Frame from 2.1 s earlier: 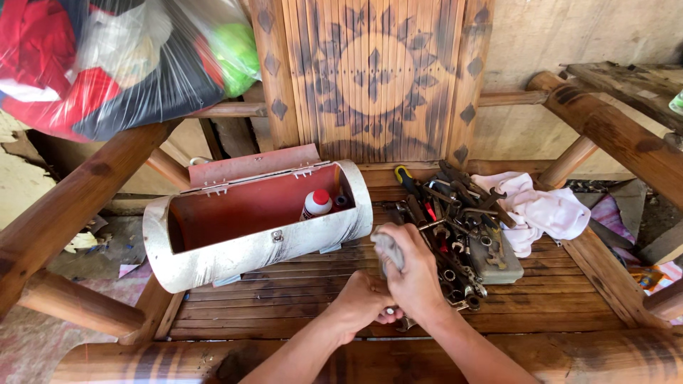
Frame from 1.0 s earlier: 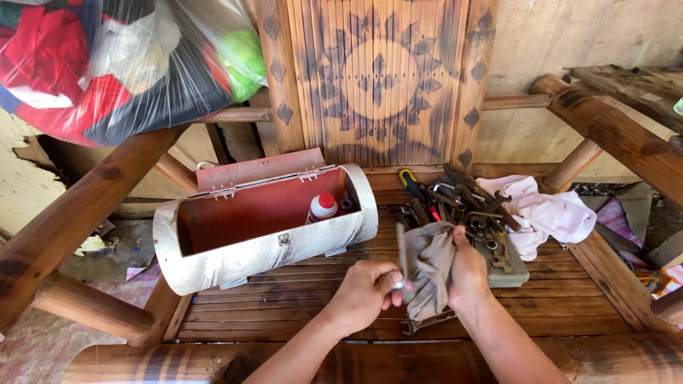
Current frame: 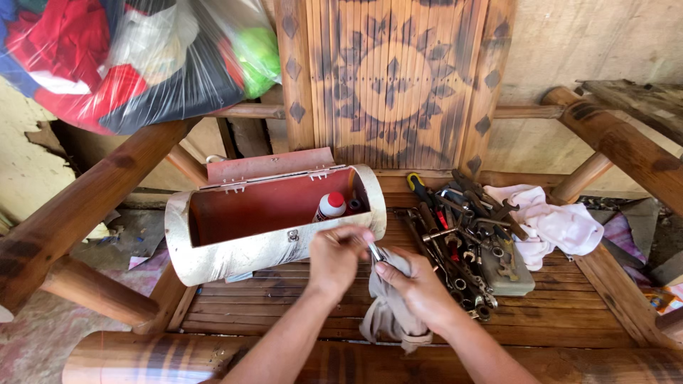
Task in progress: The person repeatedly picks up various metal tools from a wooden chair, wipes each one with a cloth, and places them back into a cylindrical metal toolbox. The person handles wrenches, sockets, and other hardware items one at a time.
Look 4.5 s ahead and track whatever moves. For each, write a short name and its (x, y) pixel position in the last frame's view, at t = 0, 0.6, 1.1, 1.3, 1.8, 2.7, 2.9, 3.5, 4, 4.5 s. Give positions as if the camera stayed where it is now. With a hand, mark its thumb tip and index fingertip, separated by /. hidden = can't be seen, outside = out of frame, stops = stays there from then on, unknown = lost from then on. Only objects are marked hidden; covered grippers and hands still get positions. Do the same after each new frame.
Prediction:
gray wiping cloth: (391, 304) (431, 279) (406, 293) (417, 294) (435, 265) (434, 275) (444, 253) (382, 296) (430, 279) (428, 278)
thick silver hex key: (375, 252) (411, 260) (391, 251) (396, 252) (432, 288) (423, 259) (437, 275) (365, 237) (320, 316) (336, 319)
left hand: (370, 236)/(370, 234) (392, 273)/(390, 272) (364, 246)/(374, 241) (361, 255)/(377, 252) (438, 296)/(442, 280) (400, 268)/(395, 275) (443, 304)/(438, 309) (385, 241)/(378, 233) (316, 287)/(313, 281) (332, 292)/(333, 279)
right hand: (375, 266)/(367, 261) (436, 231)/(428, 236) (412, 236)/(400, 238) (424, 238)/(411, 239) (441, 230)/(436, 232) (457, 218)/(455, 212) (461, 216)/(462, 212) (377, 273)/(374, 258) (433, 232)/(432, 230) (421, 245)/(443, 219)

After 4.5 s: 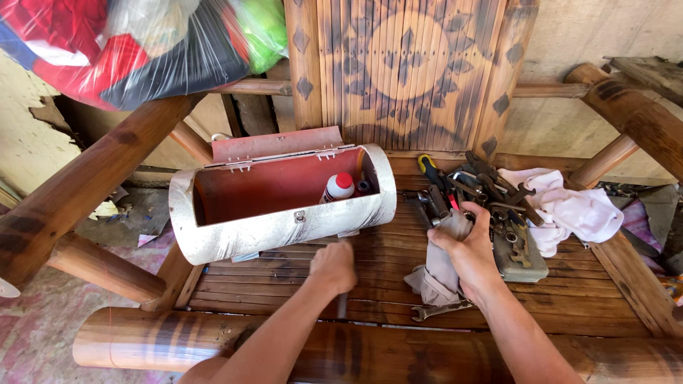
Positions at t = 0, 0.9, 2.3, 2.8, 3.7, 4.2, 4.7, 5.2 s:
gray wiping cloth: (440, 267) (444, 254) (511, 241) (512, 241) (415, 266) (426, 266) (419, 268) (420, 294)
thick silver hex key: (343, 304) (411, 256) hidden hidden hidden hidden hidden hidden
thin silver hex key: (451, 271) (451, 271) (451, 271) (459, 277) (423, 264) (400, 256) (393, 241) (386, 223)
left hand: (340, 276)/(341, 263) (419, 256)/(420, 244) (297, 202)/(292, 202) (449, 253)/(445, 257) (410, 244)/(417, 242) (407, 253)/(414, 229) (407, 251)/(402, 239) (397, 228)/(390, 223)
right hand: (433, 233)/(458, 206) (458, 216)/(449, 207) (537, 203)/(536, 199) (533, 204)/(531, 199) (414, 235)/(408, 219) (425, 227)/(424, 225) (415, 234)/(411, 219) (424, 232)/(409, 231)

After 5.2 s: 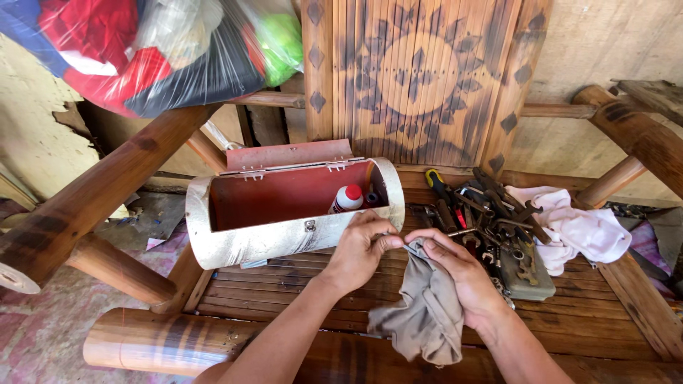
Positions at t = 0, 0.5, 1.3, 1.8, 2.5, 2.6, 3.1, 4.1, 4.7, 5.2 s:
gray wiping cloth: (425, 307) (440, 300) (416, 293) (453, 265) (408, 287) (417, 282) (426, 289) (456, 268) (419, 285) (448, 263)
thin silver hex key: (393, 236) (392, 249) (391, 264) (387, 252) (380, 236) (379, 232) (395, 235) (430, 241) (419, 249) (415, 256)
left hand: (403, 241)/(397, 236) (446, 284)/(426, 281) (389, 240)/(382, 262) (430, 279)/(425, 289) (391, 240)/(404, 241) (376, 228)/(390, 236) (421, 269)/(424, 269) (407, 256)/(406, 253) (416, 258)/(414, 257) (388, 235)/(392, 231)
right hand: (430, 246)/(415, 244) (436, 248)/(425, 243) (420, 250)/(414, 233) (476, 223)/(471, 217) (405, 253)/(418, 235) (421, 242)/(436, 232) (433, 237)/(432, 225) (484, 223)/(484, 216) (439, 236)/(430, 229) (484, 215)/(478, 213)

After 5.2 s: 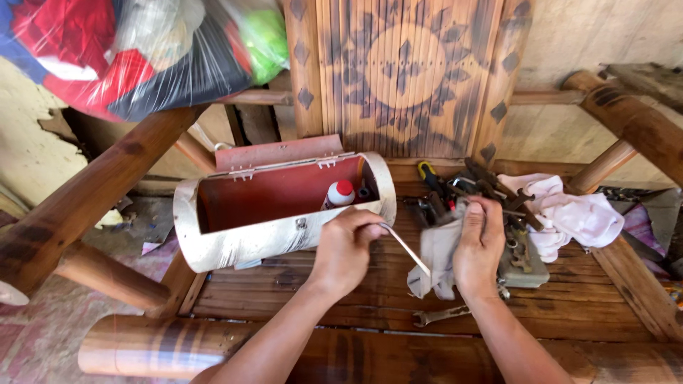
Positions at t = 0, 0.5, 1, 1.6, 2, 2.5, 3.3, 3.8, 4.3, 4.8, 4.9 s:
gray wiping cloth: (440, 254) (409, 297) (400, 301) (427, 264) (417, 253) (433, 231) (408, 264) (421, 280) (428, 243) (414, 265) (416, 265)
thin silver hex key: (407, 249) (393, 289) (390, 232) (384, 229) (392, 238) (402, 251) (393, 235) (375, 224) (374, 227) (339, 212) (333, 210)
left hand: (378, 229)/(383, 224) (379, 242)/(398, 231) (383, 222)/(372, 205) (379, 251)/(394, 257) (399, 269)/(412, 268) (378, 262)/(403, 257) (377, 246)/(383, 253) (364, 226)/(372, 242) (368, 239)/(378, 238) (415, 272)/(422, 274) (415, 274)/(424, 269)
right hand: (474, 204)/(469, 202) (389, 253)/(383, 247) (384, 254)/(386, 263) (443, 217)/(450, 210) (414, 234)/(408, 223) (452, 220)/(457, 192) (444, 221)/(437, 219) (437, 245)/(448, 240) (449, 216)/(450, 230) (417, 227)/(412, 232) (432, 221)/(418, 226)

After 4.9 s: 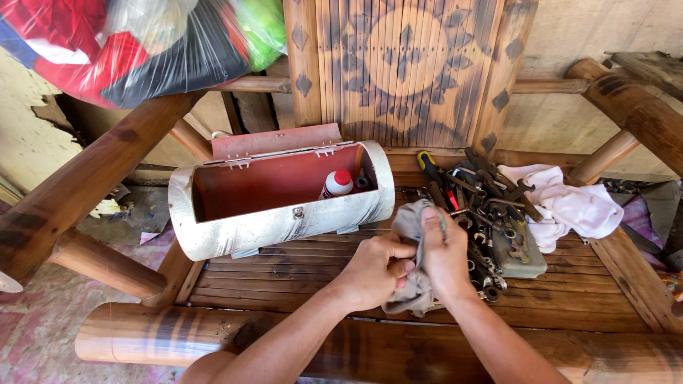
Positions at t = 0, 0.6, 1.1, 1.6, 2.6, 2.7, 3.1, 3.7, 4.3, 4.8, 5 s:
gray wiping cloth: (412, 256) (502, 237) (524, 235) (523, 237) (414, 217) (418, 212) (425, 223) (425, 221) (438, 261) (425, 249) (411, 234)
thin silver hex key: (329, 200) (296, 186) hidden hidden hidden hidden hidden hidden hidden hidden hidden
tarnished combination wrench: (443, 304) (443, 304) (443, 304) (472, 297) (422, 246) (416, 239) (415, 241) (414, 242) (413, 250) stops
left hand: (410, 265)/(420, 260) (289, 188)/(286, 188) (293, 187)/(287, 181) (458, 294)/(444, 290) (407, 235)/(406, 256) (416, 244)/(409, 259) (413, 245)/(425, 249) (410, 252)/(422, 242) (401, 258)/(413, 250) (402, 263)/(412, 262) (396, 263)/(398, 257)
right hand: (428, 211)/(415, 218) (547, 195)/(527, 191) (575, 196)/(555, 189) (575, 198)/(553, 192) (406, 217)/(401, 209) (417, 211)/(416, 203) (436, 212)/(437, 197) (429, 221)/(426, 212) (425, 221)/(420, 228) (429, 213)/(422, 224) (415, 224)/(402, 233)

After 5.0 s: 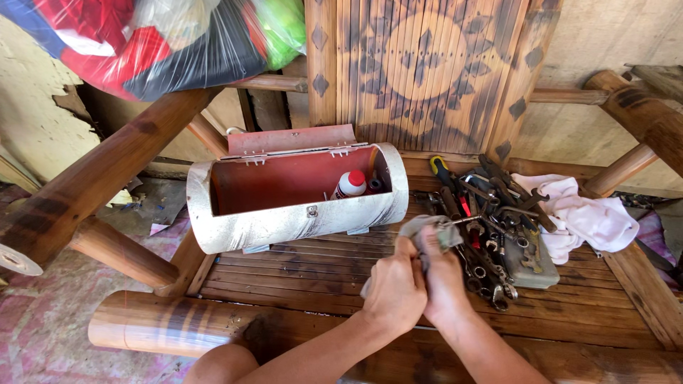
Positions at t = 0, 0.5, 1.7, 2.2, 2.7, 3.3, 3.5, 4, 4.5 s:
gray wiping cloth: (427, 237) (450, 235) (413, 227) (478, 238) (459, 280) (490, 255) (439, 234) (446, 214) (440, 225)
tarnished combination wrench: (429, 251) (426, 245) hidden (432, 245) (446, 260) (423, 250) (414, 261) (435, 256) (453, 258)
left hand: (411, 265)/(413, 260) (419, 250)/(417, 257) (407, 253)/(414, 261) (418, 258)/(423, 282) (439, 273)/(433, 284) (410, 258)/(423, 271) (417, 255)/(424, 261) (440, 273)/(441, 276) (453, 280)/(456, 267)
right hand: (431, 228)/(417, 236) (452, 209)/(443, 210) (412, 230)/(418, 223) (495, 209)/(498, 199) (478, 209)/(468, 209) (545, 212)/(528, 199) (447, 228)/(450, 211) (458, 197)/(456, 178) (465, 203)/(483, 179)

